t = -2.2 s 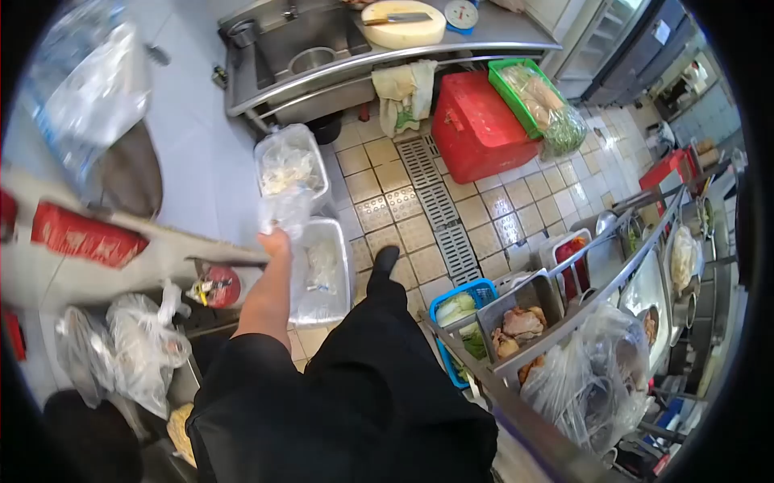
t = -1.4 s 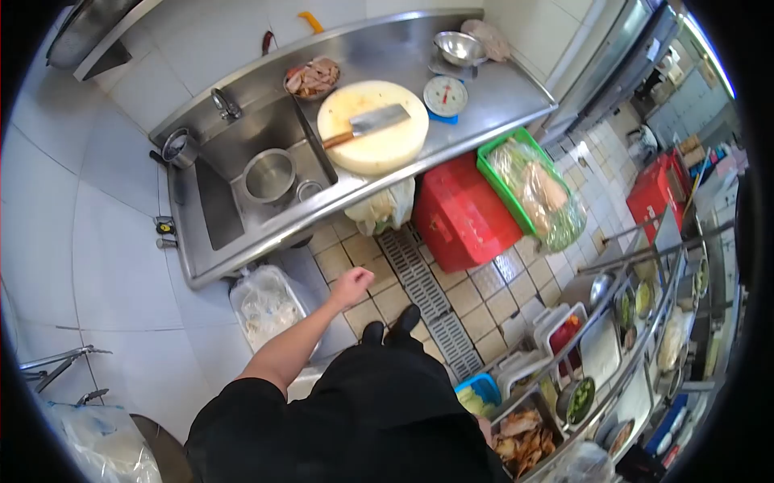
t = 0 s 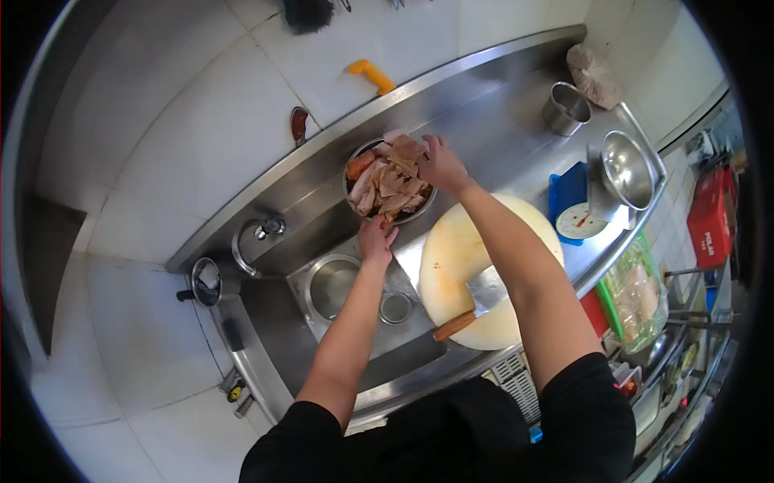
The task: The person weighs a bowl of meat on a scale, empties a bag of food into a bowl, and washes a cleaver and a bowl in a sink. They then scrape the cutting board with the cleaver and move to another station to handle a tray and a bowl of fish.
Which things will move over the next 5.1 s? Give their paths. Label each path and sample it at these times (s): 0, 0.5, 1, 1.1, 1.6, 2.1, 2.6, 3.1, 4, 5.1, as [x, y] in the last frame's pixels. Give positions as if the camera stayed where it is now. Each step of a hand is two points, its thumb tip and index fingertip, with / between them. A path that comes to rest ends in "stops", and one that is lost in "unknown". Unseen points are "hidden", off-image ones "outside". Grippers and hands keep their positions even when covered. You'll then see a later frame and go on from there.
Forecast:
steel bowl of sliced meat: [389, 181] [380, 196] [447, 257] [490, 287] [654, 430] hidden hidden hidden hidden hidden
left hand: [379, 217]/[377, 215] [350, 220]/[352, 215] [382, 283]/[388, 266] [424, 303]/[433, 287] [666, 412]/[668, 414] unknown
right hand: [420, 158]/[426, 136] [403, 175]/[409, 151] [528, 250]/[519, 238] [566, 296]/[558, 289] unknown

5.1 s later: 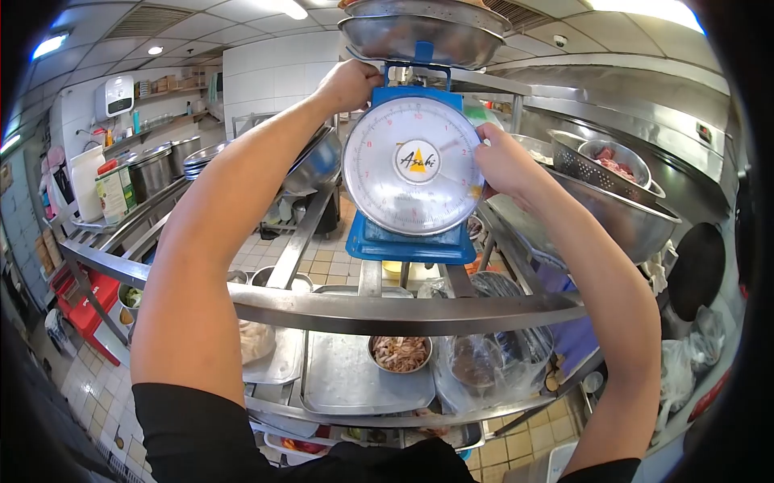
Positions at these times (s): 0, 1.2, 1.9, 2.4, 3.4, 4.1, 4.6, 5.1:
large blue dial scale: [415, 165] [417, 167] [416, 167] [430, 174] [473, 183] [452, 181] [434, 180] [429, 184]
left hand: [383, 79]/[383, 86] [389, 71]/[385, 75] [389, 70]/[379, 94] [401, 128]/[376, 151] [425, 130]/[418, 156] [408, 118]/[407, 144] [382, 123]/[382, 152] [259, 85]/[250, 112]
right hand: [475, 154]/[470, 143] [496, 190]/[485, 188] [480, 184]/[480, 187] [498, 186]/[490, 191] [539, 182]/[523, 183] [517, 191]/[507, 193] [502, 181]/[493, 186] [519, 212]/[529, 194]

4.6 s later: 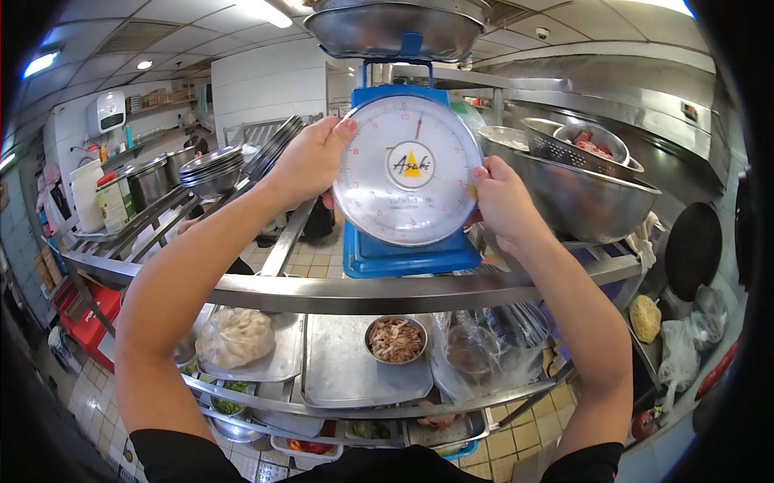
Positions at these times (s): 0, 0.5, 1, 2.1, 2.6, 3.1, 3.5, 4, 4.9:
steel colander bowl: hidden hidden hidden hidden hidden hidden hidden outside [266, 353]
clear plastic bag of pale food pieces: [236, 337] [236, 337] [236, 337] [236, 337] [236, 337] [236, 337] [236, 337] [236, 337] [224, 315]
left hand: [355, 121]/[358, 147] [245, 95]/[239, 119] [280, 405]/[292, 406] unknown
right hand: [472, 166]/[465, 172] [487, 192]/[499, 176] [494, 403]/[490, 402] unknown

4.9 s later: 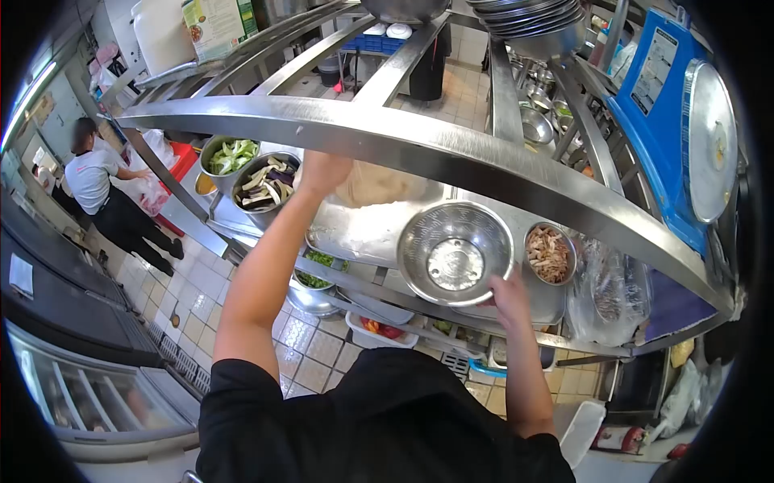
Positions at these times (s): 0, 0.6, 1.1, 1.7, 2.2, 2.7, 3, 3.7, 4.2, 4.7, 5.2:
steel colander bowl: [456, 254] [421, 235] [406, 238] stops
clear plastic bag of pale food pieces: [380, 184] [413, 236] [406, 232] [409, 229] [416, 228] [405, 192] [380, 192] [383, 210] [397, 202] [400, 210] [400, 211]
left hand: [350, 145]/[350, 135] [390, 227]/[384, 198] [391, 221]/[388, 201] [364, 188]/[371, 206] [405, 229]/[400, 241] [377, 226]/[349, 196] [313, 210]/[363, 185] [377, 178]/[362, 167] [370, 203]/[371, 204] [399, 175]/[388, 139] [395, 137]/[392, 129]
right hand: [488, 279]/[497, 255] [445, 251]/[463, 219] [408, 236]/[417, 196] [401, 215]/[401, 201] [402, 214]/[404, 201] [446, 134]/[437, 130] [440, 122]/[424, 118] [398, 201]/[412, 176] [430, 173]/[430, 172] [459, 121]/[440, 118] [435, 207]/[450, 182]

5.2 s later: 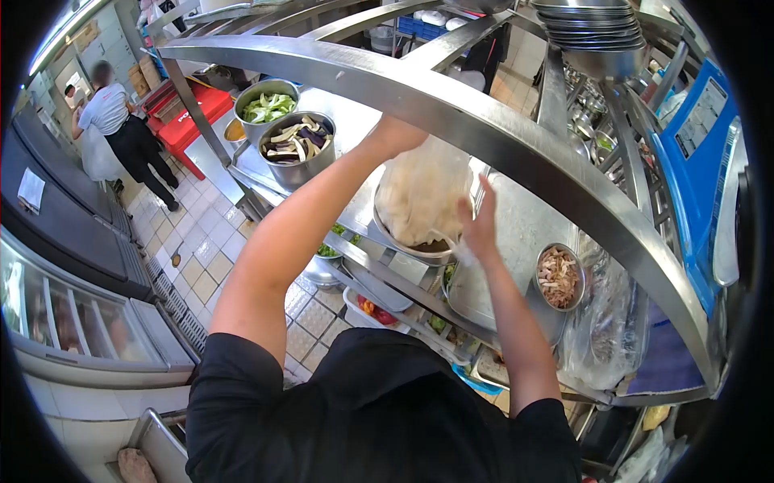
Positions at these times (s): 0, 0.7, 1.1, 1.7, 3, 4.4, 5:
clear plastic bag of pale food pieces: [424, 193] [417, 186] [410, 176] [415, 168] [412, 166] [394, 149] [331, 135]
left hand: [436, 118]/[434, 110] [400, 154]/[402, 155] [394, 124]/[401, 130] [404, 174]/[397, 145] [401, 117]/[407, 112] [371, 100]/[391, 98] [288, 109]/[306, 96]
right hand: [459, 199]/[480, 178] [415, 204]/[462, 169] [402, 208]/[454, 167] [427, 181]/[432, 170] [410, 203]/[448, 180] [406, 210]/[419, 199] [372, 223]/[414, 174]

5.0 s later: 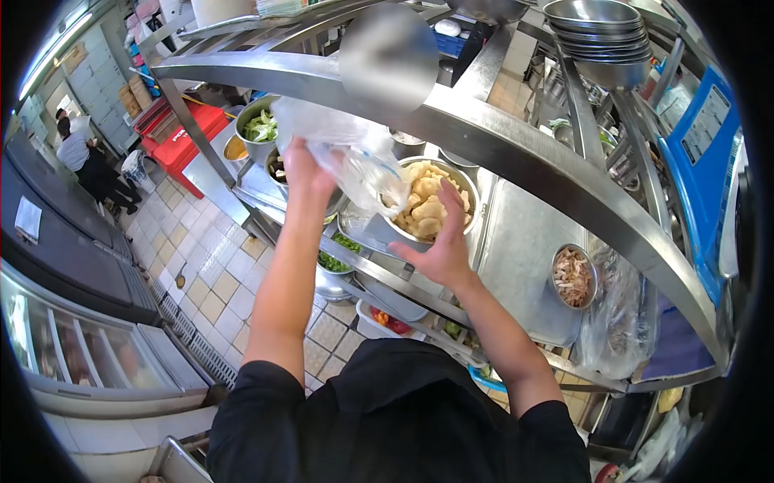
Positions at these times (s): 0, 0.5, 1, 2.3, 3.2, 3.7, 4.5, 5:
clear plastic bag of pale food pieces: [348, 155] [467, 296] [534, 399] [520, 476] outside [570, 464] hidden hidden
left hand: [301, 128]/[319, 114] [447, 334]/[452, 324] [505, 409]/[534, 396] [460, 189]/[455, 178] [593, 409]/[591, 407] [440, 447]/[433, 442] outside outside
right hand: [398, 244]/[440, 193] [482, 288]/[491, 277] [526, 406]/[530, 396] [531, 473]/[529, 468] outside [568, 470]/[573, 474] [547, 450]/[543, 441] outside

